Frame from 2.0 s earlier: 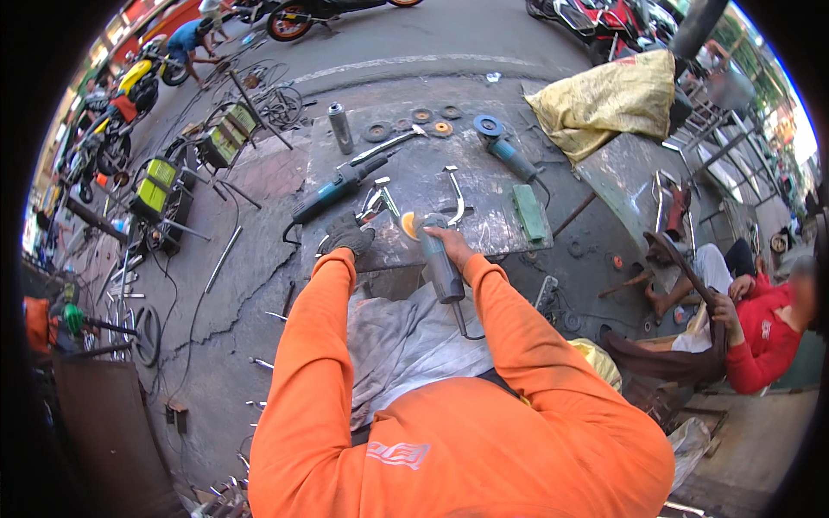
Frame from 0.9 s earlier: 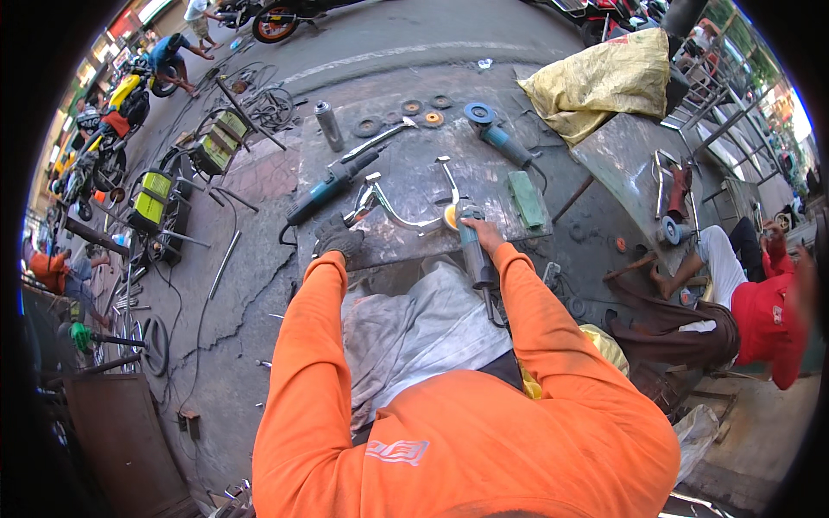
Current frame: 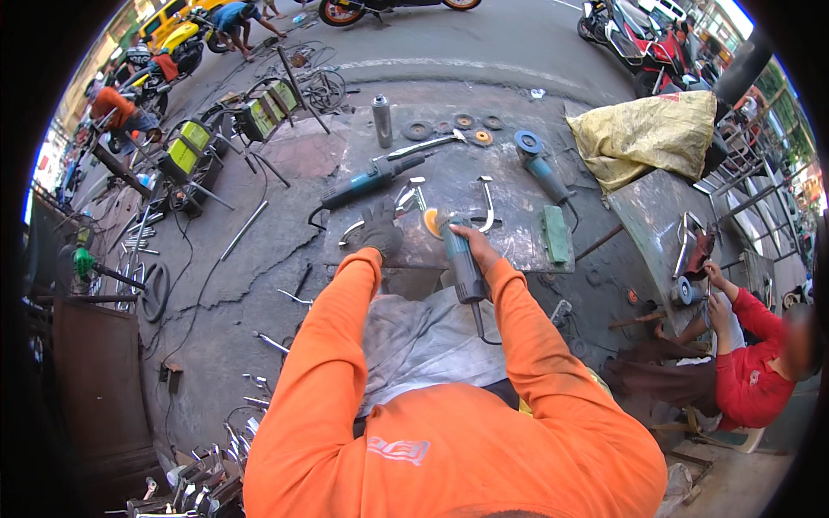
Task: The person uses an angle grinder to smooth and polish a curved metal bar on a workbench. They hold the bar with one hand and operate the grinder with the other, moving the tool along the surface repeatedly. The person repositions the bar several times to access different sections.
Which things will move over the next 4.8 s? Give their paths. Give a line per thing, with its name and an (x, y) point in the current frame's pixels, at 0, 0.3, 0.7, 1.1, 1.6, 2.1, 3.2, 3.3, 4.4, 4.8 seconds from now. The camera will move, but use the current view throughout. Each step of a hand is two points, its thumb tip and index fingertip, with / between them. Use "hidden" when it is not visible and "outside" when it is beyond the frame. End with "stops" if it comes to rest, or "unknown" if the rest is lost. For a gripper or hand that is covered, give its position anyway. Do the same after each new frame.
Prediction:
angle grinder with orange disc: (459, 253) (448, 230) (440, 227) (438, 233) (439, 237) (446, 236) (455, 239) stops
right hand: (452, 225)/(447, 240) (440, 203)/(434, 214) (442, 203)/(436, 213) (439, 205)/(433, 218) (436, 205)/(433, 217) (439, 207)/(438, 222) (445, 211)/(443, 222) (447, 214)/(445, 224) (450, 221)/(449, 231) (446, 225)/(451, 227)

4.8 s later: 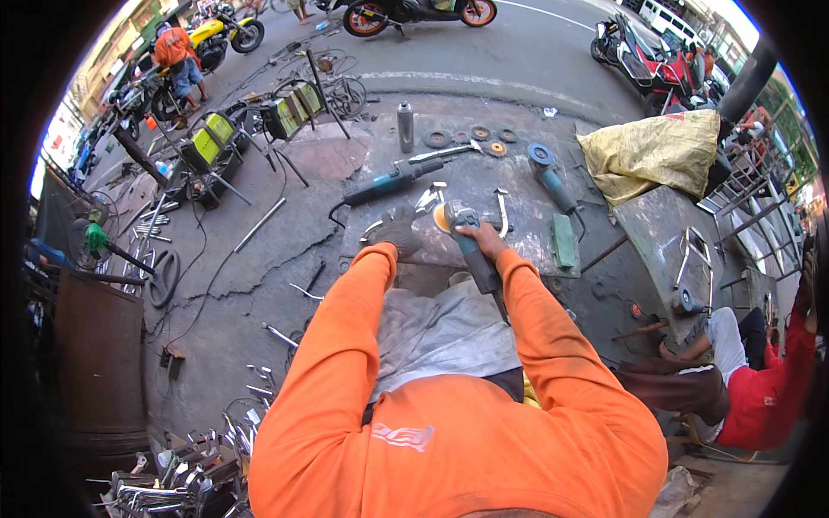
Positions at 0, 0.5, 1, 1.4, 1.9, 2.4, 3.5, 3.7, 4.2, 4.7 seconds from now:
angle grinder with orange disc: (471, 246) (513, 273) (455, 241) (412, 229) (417, 224) (419, 214) (529, 290) (543, 310) (556, 295) (543, 285)
curved chrome metal bar: (439, 214) (448, 226) (433, 213) (440, 217) (440, 221) (437, 219) (451, 227) (447, 229) (408, 176) (448, 225)
left hand: (417, 244)/(408, 207) (415, 245)/(408, 208) (410, 243)/(404, 216) (389, 226)/(386, 222) (388, 227)/(386, 223) (388, 227)/(384, 224) (478, 265)/(473, 246) (482, 257)/(472, 239) (424, 165)/(425, 175) (422, 218)/(426, 209)
right hand: (461, 227)/(465, 230) (508, 249)/(509, 261) (438, 221)/(453, 227) (398, 221)/(411, 218) (404, 217)/(425, 219) (408, 206)/(424, 207) (534, 270)/(521, 285) (549, 286)/(538, 297) (561, 275)/(552, 283) (551, 266)/(542, 272)

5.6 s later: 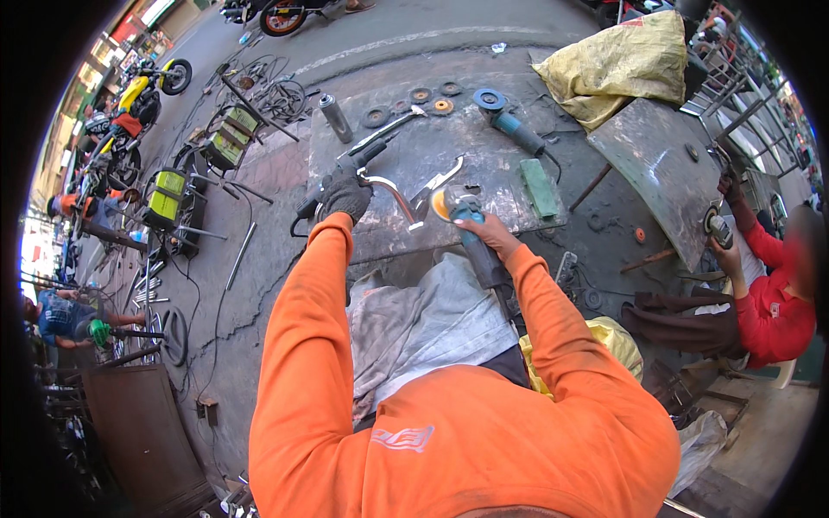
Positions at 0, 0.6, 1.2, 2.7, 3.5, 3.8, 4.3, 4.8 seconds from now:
angle grinder with orange disc: (475, 240) (462, 208) (462, 220) (430, 235) (423, 231) (418, 229) (419, 236) (412, 229)
left hand: (365, 185)/(353, 166) (359, 182)/(349, 168) (361, 183)/(354, 165) (380, 194)/(367, 172) (373, 185)/(362, 165) (367, 187)/(362, 163) (356, 191)/(357, 172) (361, 192)/(358, 187)
right hand: (457, 222)/(461, 221) (442, 201)/(456, 193) (445, 206)/(449, 206) (422, 218)/(434, 223) (405, 226)/(432, 222) (400, 229)/(428, 221) (402, 232)/(429, 229) (400, 220)/(417, 218)

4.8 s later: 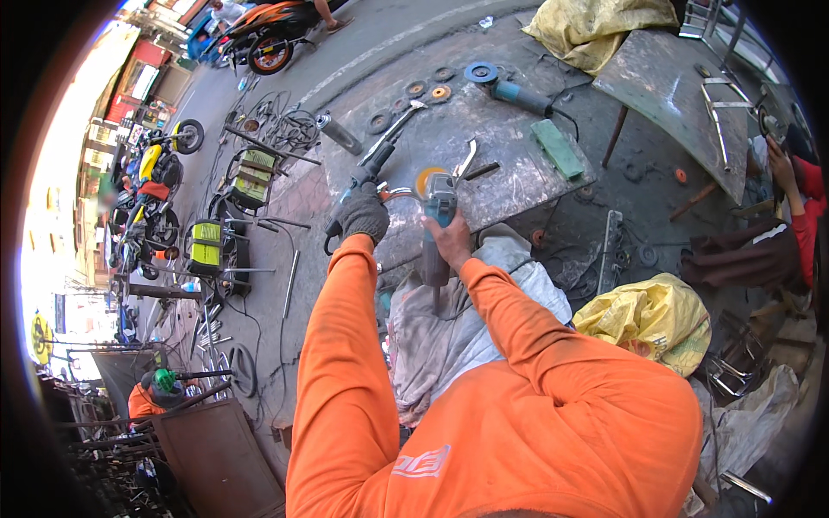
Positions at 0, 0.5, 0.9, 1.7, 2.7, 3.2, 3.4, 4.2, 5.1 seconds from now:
angle grinder with orange disc: (438, 223) (450, 233) (435, 232) (449, 234) (457, 228) stops
left hand: (379, 198)/(375, 194) (373, 200)/(372, 187) (375, 199)/(365, 183) (373, 196)/(376, 167) (386, 206)/(377, 189) (388, 203)/(377, 188) (388, 201)/(377, 185) stops
right hand: (422, 216)/(441, 210) (433, 228)/(463, 222) (419, 231)/(438, 222) (432, 225)/(460, 220) (445, 216)/(463, 216) (446, 217)/(457, 211) (445, 219)/(459, 214) stops

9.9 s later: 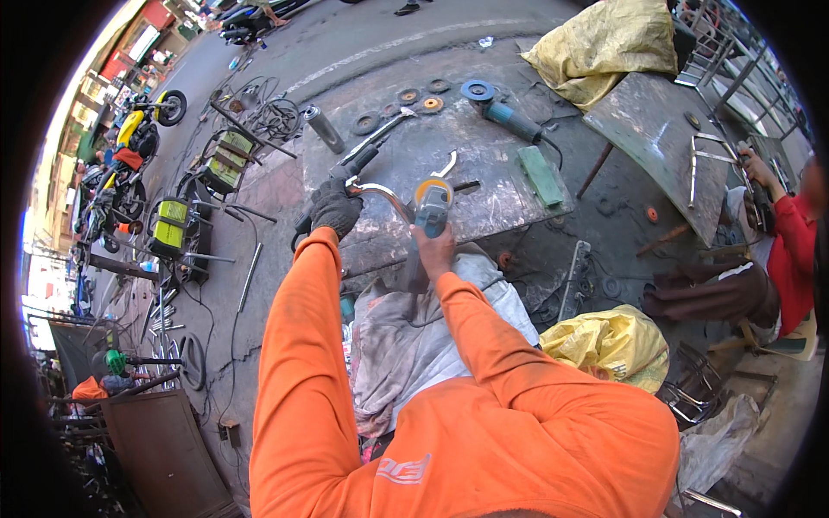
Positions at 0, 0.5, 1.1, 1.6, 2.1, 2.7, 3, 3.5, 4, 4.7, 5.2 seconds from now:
angle grinder with orange disc: (427, 228) (425, 228) (418, 234) (421, 254) (424, 256) (415, 251) (411, 253) (406, 249) stops
left hand: (357, 199)/(345, 180) (364, 207)/(349, 182) (365, 218)/(359, 183) (359, 217)/(353, 181) (350, 196)/(344, 182) (349, 213)/(344, 198) (350, 212)/(342, 200) (347, 207)/(335, 196) (349, 188)/(342, 183) (354, 190)/(345, 168) (356, 211)/(346, 169)
right hand: (413, 227)/(432, 224) (406, 229)/(426, 224) (405, 223)/(411, 221) (411, 242)/(416, 241) (414, 247)/(429, 247) (404, 236)/(420, 233) (401, 240)/(414, 240) (399, 237)/(404, 241) (402, 228)/(409, 228) (400, 229)/(399, 231) (404, 230)/(400, 239)

